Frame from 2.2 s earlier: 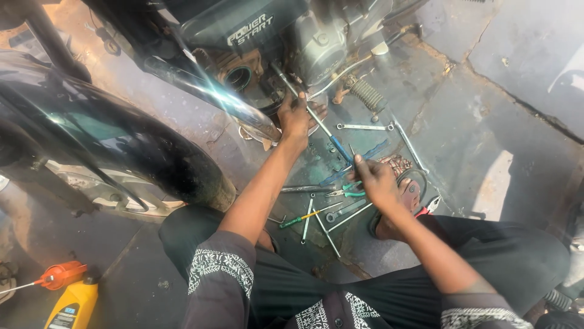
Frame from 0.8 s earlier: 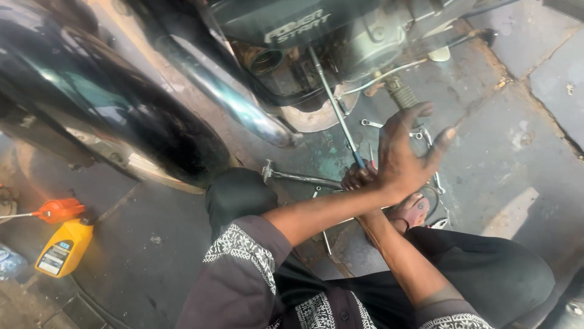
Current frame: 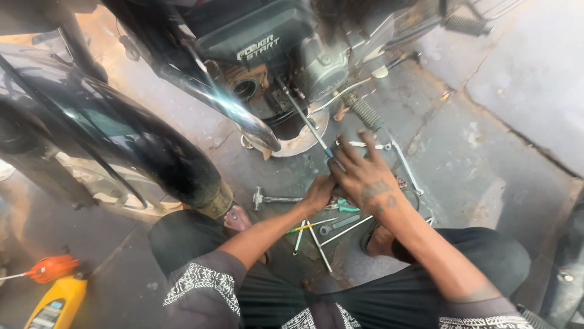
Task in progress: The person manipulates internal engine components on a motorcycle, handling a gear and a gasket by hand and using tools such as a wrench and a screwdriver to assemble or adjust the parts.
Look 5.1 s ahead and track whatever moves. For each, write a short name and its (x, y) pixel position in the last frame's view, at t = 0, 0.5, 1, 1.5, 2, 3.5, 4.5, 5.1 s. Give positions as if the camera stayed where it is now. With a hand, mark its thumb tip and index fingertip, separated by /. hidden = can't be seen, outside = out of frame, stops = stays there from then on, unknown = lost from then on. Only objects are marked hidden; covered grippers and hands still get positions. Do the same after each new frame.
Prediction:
T-handle socket wrench with blue grip: (313, 131) (310, 137) (315, 132) (320, 142) (395, 162) (382, 122) stops
red-and-white checked rag: (384, 182) (384, 182) (384, 182) (384, 182) (384, 182) (378, 179) (353, 176) (360, 175)
left hand: (337, 176)/(338, 192) (338, 173)/(331, 198) (304, 155)/(345, 152) (305, 159)/(334, 155) (309, 278)/(296, 272) (322, 218)/(314, 198) (310, 219)/(316, 208) (310, 224)/(317, 210)
right hand: (341, 185)/(336, 157) (342, 168)/(347, 165) (345, 147)/(348, 150) (345, 150)/(352, 156) (425, 167)/(431, 164) (362, 187)/(364, 181) (350, 187)/(348, 178) (346, 190)/(352, 169)

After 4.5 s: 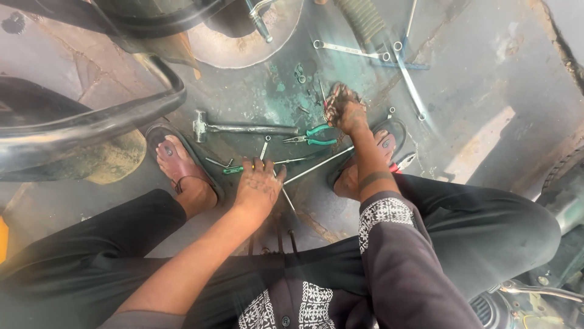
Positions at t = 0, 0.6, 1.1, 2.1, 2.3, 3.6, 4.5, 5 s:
red-and-white checked rag: (339, 101) (349, 102) (346, 98) (332, 96) (290, 136) (246, 128) (242, 132) (219, 164)
left hand: (270, 183)/(280, 164) (270, 187)/(282, 166) (272, 188)/(284, 167) (280, 136)/(277, 115) (216, 119)/(251, 106) (219, 120)/(263, 111) (217, 115)/(250, 104) (204, 130)/(238, 107)
right hand: (333, 116)/(333, 104) (328, 122)/(340, 92) (331, 125)/(340, 90) (319, 105)/(331, 91) (281, 138)/(293, 109) (251, 136)/(244, 119) (257, 137)/(259, 123) (233, 182)/(221, 163)

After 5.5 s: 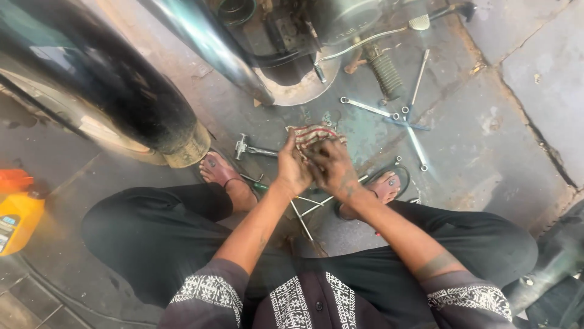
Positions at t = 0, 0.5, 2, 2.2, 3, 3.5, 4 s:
red-and-white checked rag: (316, 140) (321, 140) (327, 138) (363, 132) (406, 149) hidden hidden
small round metal gear: hidden hidden hidden (323, 157) (330, 147) (384, 135) (390, 139)
left hand: (293, 128)/(325, 126) (302, 130)/(328, 128) (313, 117)/(353, 102) (317, 111)/(355, 106) (316, 107)/(349, 101) (378, 135)/(381, 115) (387, 147)/(391, 120)
right hand: (315, 161)/(316, 151) (321, 154)/(320, 141) (323, 158)/(322, 148) (346, 132)/(350, 118) (349, 167)/(358, 143) (399, 139)/(396, 124) (404, 141)/(403, 128)

